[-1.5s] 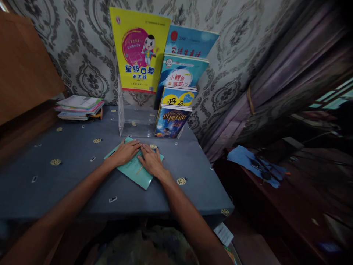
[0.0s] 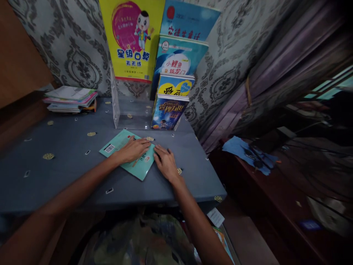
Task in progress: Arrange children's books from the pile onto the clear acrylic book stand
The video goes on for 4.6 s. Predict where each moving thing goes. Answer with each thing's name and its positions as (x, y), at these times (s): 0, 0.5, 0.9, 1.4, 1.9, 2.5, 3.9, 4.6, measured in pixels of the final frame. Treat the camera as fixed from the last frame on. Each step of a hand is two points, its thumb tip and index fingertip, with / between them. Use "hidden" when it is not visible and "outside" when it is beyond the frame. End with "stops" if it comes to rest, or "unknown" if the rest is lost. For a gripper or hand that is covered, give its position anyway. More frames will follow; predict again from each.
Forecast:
left hand: (148, 149)/(153, 146) (152, 151)/(158, 149) (152, 152)/(158, 149) (152, 155)/(159, 152) (151, 158)/(158, 156) (148, 165)/(155, 162) (129, 172)/(133, 158) (135, 152)/(130, 154)
right hand: (155, 155)/(151, 148) (159, 154)/(154, 149) (158, 157)/(154, 150) (156, 162)/(151, 156) (153, 171)/(147, 163) (150, 179)/(143, 171) (140, 183)/(137, 171) (156, 159)/(153, 155)

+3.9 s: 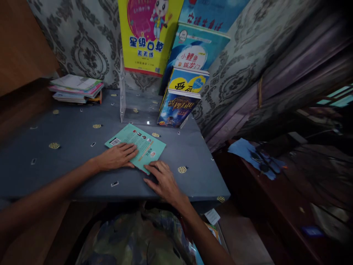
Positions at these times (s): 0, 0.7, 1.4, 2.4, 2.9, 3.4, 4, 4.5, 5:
teal-backed Journey to the West book: (136, 147) (138, 143) (145, 131) (142, 127) (142, 125) stops
left hand: (134, 167)/(138, 153) (143, 148)/(136, 149) (124, 112)/(121, 131) (117, 119)/(131, 123) (118, 119)/(129, 125) (119, 118)/(129, 126) (120, 118)/(131, 126) (122, 120)/(131, 124) (126, 122)/(132, 124)
right hand: (145, 178)/(142, 166) (162, 156)/(160, 151) (154, 145)/(151, 139) (152, 138)/(151, 133) stops

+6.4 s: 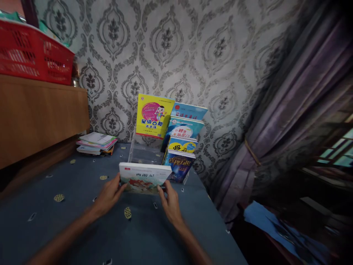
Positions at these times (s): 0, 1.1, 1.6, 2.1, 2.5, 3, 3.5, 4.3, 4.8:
teal-backed Journey to the West book: (143, 179) (145, 150) (150, 143) (149, 132) (151, 124) (152, 133) stops
left hand: (126, 183)/(126, 179) (133, 145)/(134, 139) (136, 141)/(138, 133) (135, 133)/(134, 127) (136, 128)/(138, 123) (137, 135)/(139, 131) (135, 134)/(136, 133) (123, 147)/(126, 145) (108, 144)/(106, 143)
right hand: (159, 186)/(157, 181) (158, 152)/(158, 145) (161, 147)/(162, 140) (161, 139)/(163, 128) (164, 127)/(166, 119) (167, 130)/(169, 118) (165, 132)/(168, 116) (158, 152)/(157, 139) (133, 198)/(128, 192)

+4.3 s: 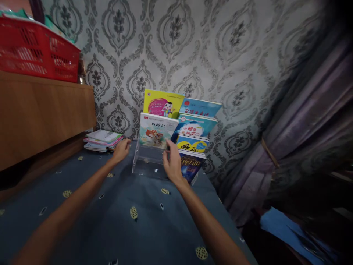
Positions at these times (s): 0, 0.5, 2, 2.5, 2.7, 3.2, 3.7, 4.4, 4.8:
thin white and gray booklet: (104, 136) (104, 135) (100, 150) (104, 173) (108, 189) (117, 195) (129, 213) (131, 212) (130, 217)
left hand: (128, 145)/(131, 143) (113, 142)/(111, 141) (108, 157)/(111, 159) (117, 179)/(117, 183) (128, 194)/(129, 196) (126, 193)/(128, 182) (138, 209)/(144, 195) (133, 197)/(137, 192) (137, 201)/(143, 197)
right hand: (165, 152)/(164, 138) (138, 198)/(133, 192) (138, 197)/(132, 194) (139, 196)/(133, 192) (141, 190)/(135, 185) (140, 195)/(136, 190) (142, 203)/(137, 191) (142, 202)/(138, 198) (144, 211)/(141, 209)

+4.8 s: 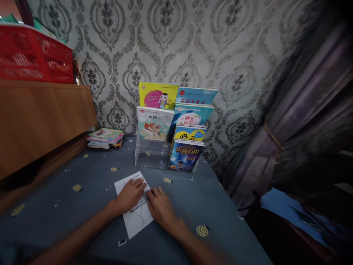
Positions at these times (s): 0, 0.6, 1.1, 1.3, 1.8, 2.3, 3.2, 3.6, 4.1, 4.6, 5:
thin white and gray booklet: (135, 203) (145, 200) (146, 200) (146, 201) (146, 201) (145, 201) (146, 200) (146, 200) (146, 200) (147, 196) (147, 197)
left hand: (141, 191)/(147, 186) (153, 194)/(160, 185) (148, 183)/(153, 178) (148, 183)/(153, 178) (148, 183)/(153, 178) (147, 182)/(151, 179) (146, 180)/(149, 181) stops
right hand: (149, 199)/(146, 197) (157, 190)/(153, 190) (155, 187)/(151, 179) stops

